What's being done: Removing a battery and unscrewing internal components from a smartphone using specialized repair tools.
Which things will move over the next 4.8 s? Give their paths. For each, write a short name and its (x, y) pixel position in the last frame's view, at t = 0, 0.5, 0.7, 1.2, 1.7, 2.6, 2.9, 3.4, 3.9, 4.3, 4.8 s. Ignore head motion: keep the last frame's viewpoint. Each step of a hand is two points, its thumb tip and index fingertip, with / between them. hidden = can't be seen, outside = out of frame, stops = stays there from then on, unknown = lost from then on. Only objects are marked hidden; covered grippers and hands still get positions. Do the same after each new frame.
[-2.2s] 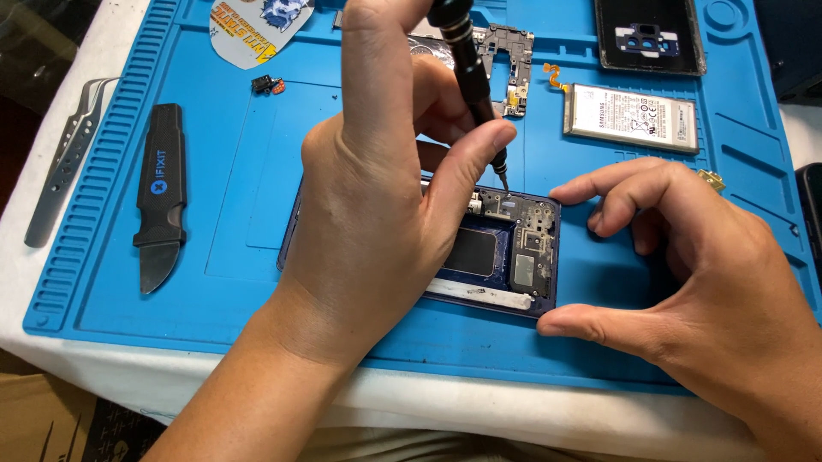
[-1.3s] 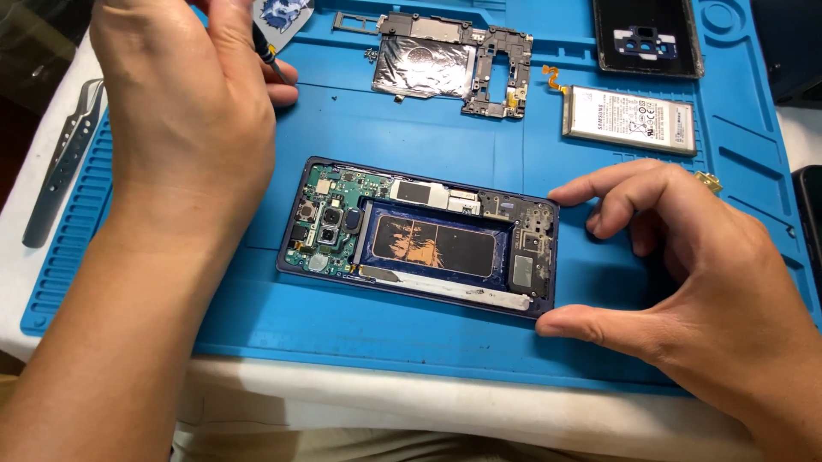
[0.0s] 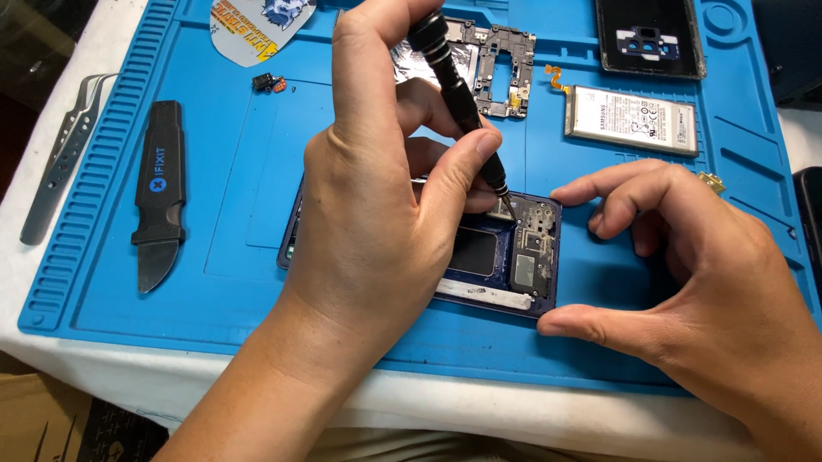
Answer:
black precision screwdriver: (462, 105) (470, 110) (513, 100) (608, 122) (554, 105) (553, 117) (543, 117) (552, 107) (538, 97) (501, 100) (254, 2)
opened blue smartphone: (456, 246) (462, 249) (485, 253) (518, 256) (499, 257) (510, 261) (510, 261) (509, 259) (507, 259) (480, 252) (421, 235)
left hand: (488, 135)/(435, 20) (498, 139)/(450, 22) (523, 146)/(508, 12) (515, 131)/outside (389, 79)/(383, 23) (560, 149)/(603, 23) (564, 151)/(591, 24) (553, 159)/(601, 15) (554, 159)/outside (522, 146)/outside (295, 11)/outside
right hand: (544, 330)/(608, 236) (542, 327)/(609, 236) (542, 327)/(609, 236) (541, 326)/(610, 239) (541, 325)/(614, 241) (538, 328)/(610, 248) (539, 328)/(611, 246) (549, 332)/(547, 193) (549, 333)/(553, 186) stops

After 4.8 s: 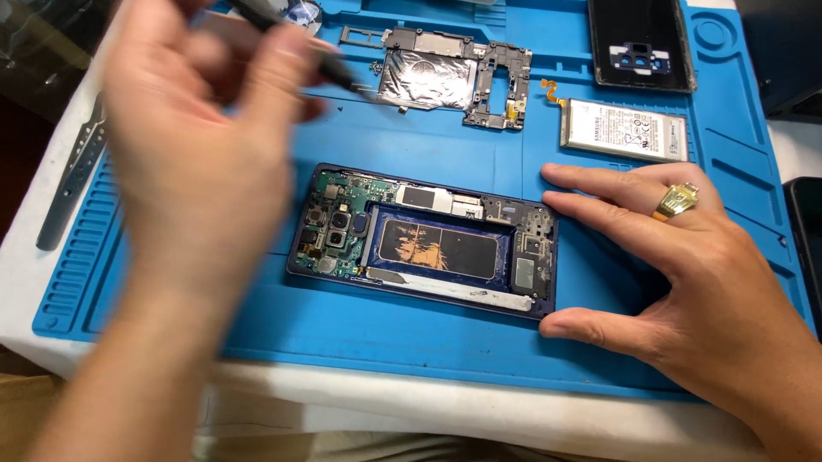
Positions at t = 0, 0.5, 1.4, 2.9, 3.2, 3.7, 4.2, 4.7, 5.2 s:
black precision screwdriver: (267, 23) (234, 55) (545, 96) hidden (599, 113) (594, 117) (594, 115) (584, 108) (573, 116)
opened blue smartphone: (423, 241) (423, 240) (521, 259) (341, 221) (340, 220) (339, 223) (333, 224) stops
tiny screw: (374, 99) (358, 103) (328, 109) stops
left hand: (305, 30)/outside (198, 11)/(171, 17) (556, 134)/(536, 24) (422, 96)/(422, 25) (540, 139)/outside (554, 156)/(626, 38) (583, 151)/(630, 32) (572, 148)/(617, 25) (571, 157)/(600, 28)
right hand: (548, 334)/(549, 193) (548, 333)/(551, 193) (543, 332)/(552, 197) (545, 329)/(567, 197) (544, 330)/(571, 198) (543, 332)/(561, 198) stops

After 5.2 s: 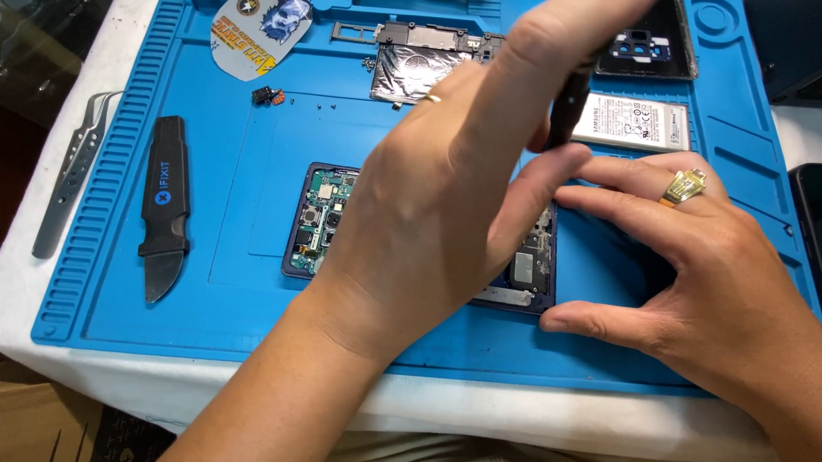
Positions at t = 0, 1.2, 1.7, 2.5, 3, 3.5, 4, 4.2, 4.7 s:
black precision screwdriver: (569, 105) (442, 82) (502, 102) (493, 102) (584, 122) (571, 107) (429, 81) (210, 46) (272, 61)
opened blue smartphone: (329, 223) (450, 246) (494, 253) (487, 252) (330, 223) (331, 223) (453, 247) (418, 240) (419, 239)
left hand: (569, 148)/(594, 12) (471, 102)/(423, 31) (522, 130)/(497, 64) (520, 130)/(488, 67) (540, 150)/(550, 30) (568, 160)/(603, 35) (473, 95)/(362, 12) (247, 38)/(174, 31) (235, 16)/(226, 12)
right hand: (547, 328)/(559, 191) (546, 328)/(550, 188) (541, 328)/(550, 191) (541, 328)/(551, 192) (543, 329)/(560, 198) (544, 329)/(567, 195) (556, 213)/(545, 183) (570, 224)/(557, 185) (546, 321)/(563, 206)

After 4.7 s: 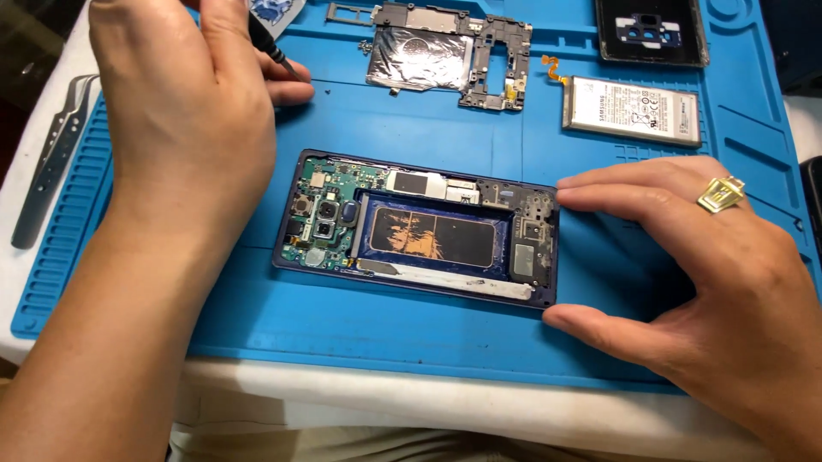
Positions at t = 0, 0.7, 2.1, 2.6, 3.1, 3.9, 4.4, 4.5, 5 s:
black precision screwdriver: (259, 36) (543, 94) (591, 91) (584, 102) (594, 105) (560, 110) (480, 51) (358, 5) (267, 34)
opened blue smartphone: (416, 228) (351, 212) (329, 209) (331, 209) (329, 207) (328, 209) (465, 220) (416, 217) (416, 218)
left hand: outside (552, 139)/(529, 31) (573, 94)/outside (584, 126)/outside (605, 139)/(660, 23) (570, 161)/(573, 30) (508, 94)/(447, 45) (393, 15)/(336, 9) outside
right hand: (547, 314)/(568, 195) (550, 287)/(594, 210) (556, 296)/(599, 229) stops

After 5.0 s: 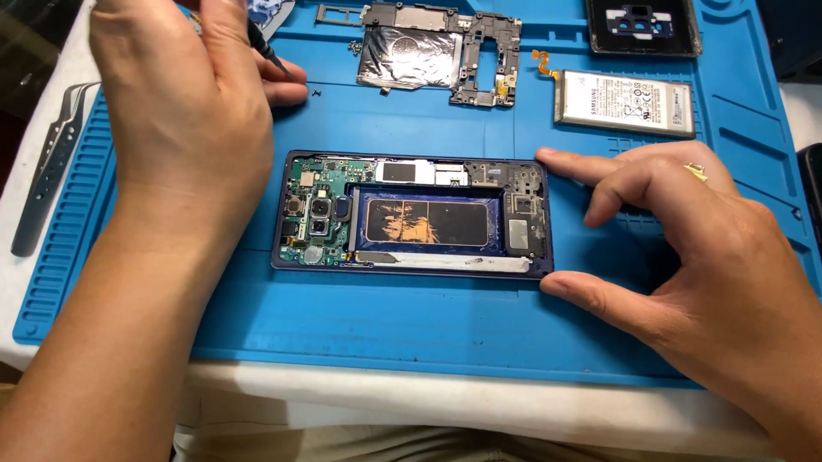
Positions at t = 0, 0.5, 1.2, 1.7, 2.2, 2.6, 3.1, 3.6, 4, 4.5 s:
black precision screwdriver: (256, 36) (506, 106) (543, 135) (580, 156) (576, 150) (573, 130) (566, 122) (567, 121) (552, 139) (566, 138)
opened blue smartphone: (411, 216) (333, 209) (372, 198) (345, 206) (337, 206) (341, 206) (337, 205) (335, 205) (317, 204) (314, 206)
left hand: outside (524, 146)/(479, 75) (540, 173)/(520, 47) (531, 129)/outside (395, 105)/(377, 61) (402, 126)/(388, 87) (404, 139)/(392, 100) (403, 142)/(393, 105) (400, 144)/(393, 107) (536, 163)/(546, 39)

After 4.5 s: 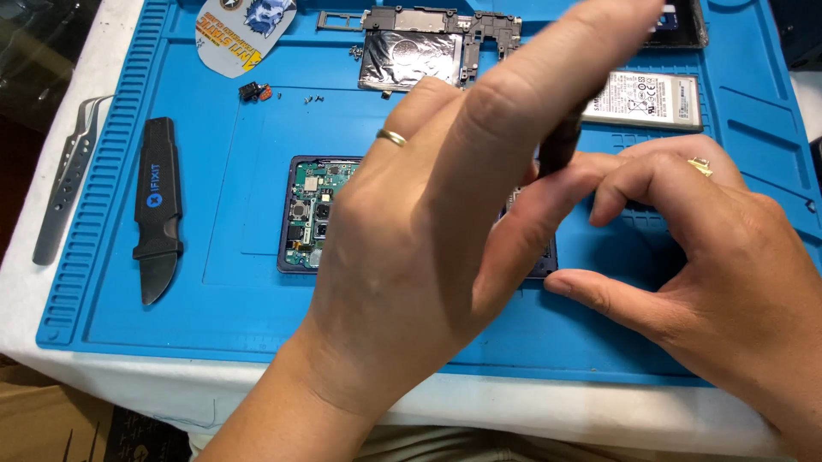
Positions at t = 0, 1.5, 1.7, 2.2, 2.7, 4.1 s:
black precision screwdriver: (560, 144) (517, 127) (515, 126) (510, 125) (584, 176) (328, 53)
opened blue smartphone: (319, 213) (326, 216) (325, 217) (326, 218) (326, 216) (416, 222)
left hand: (531, 168)/(536, 47) (549, 173)/(497, 34) (546, 167)/(494, 35) (540, 170)/(484, 38) (543, 200)/(571, 132) (311, 18)/(239, 29)

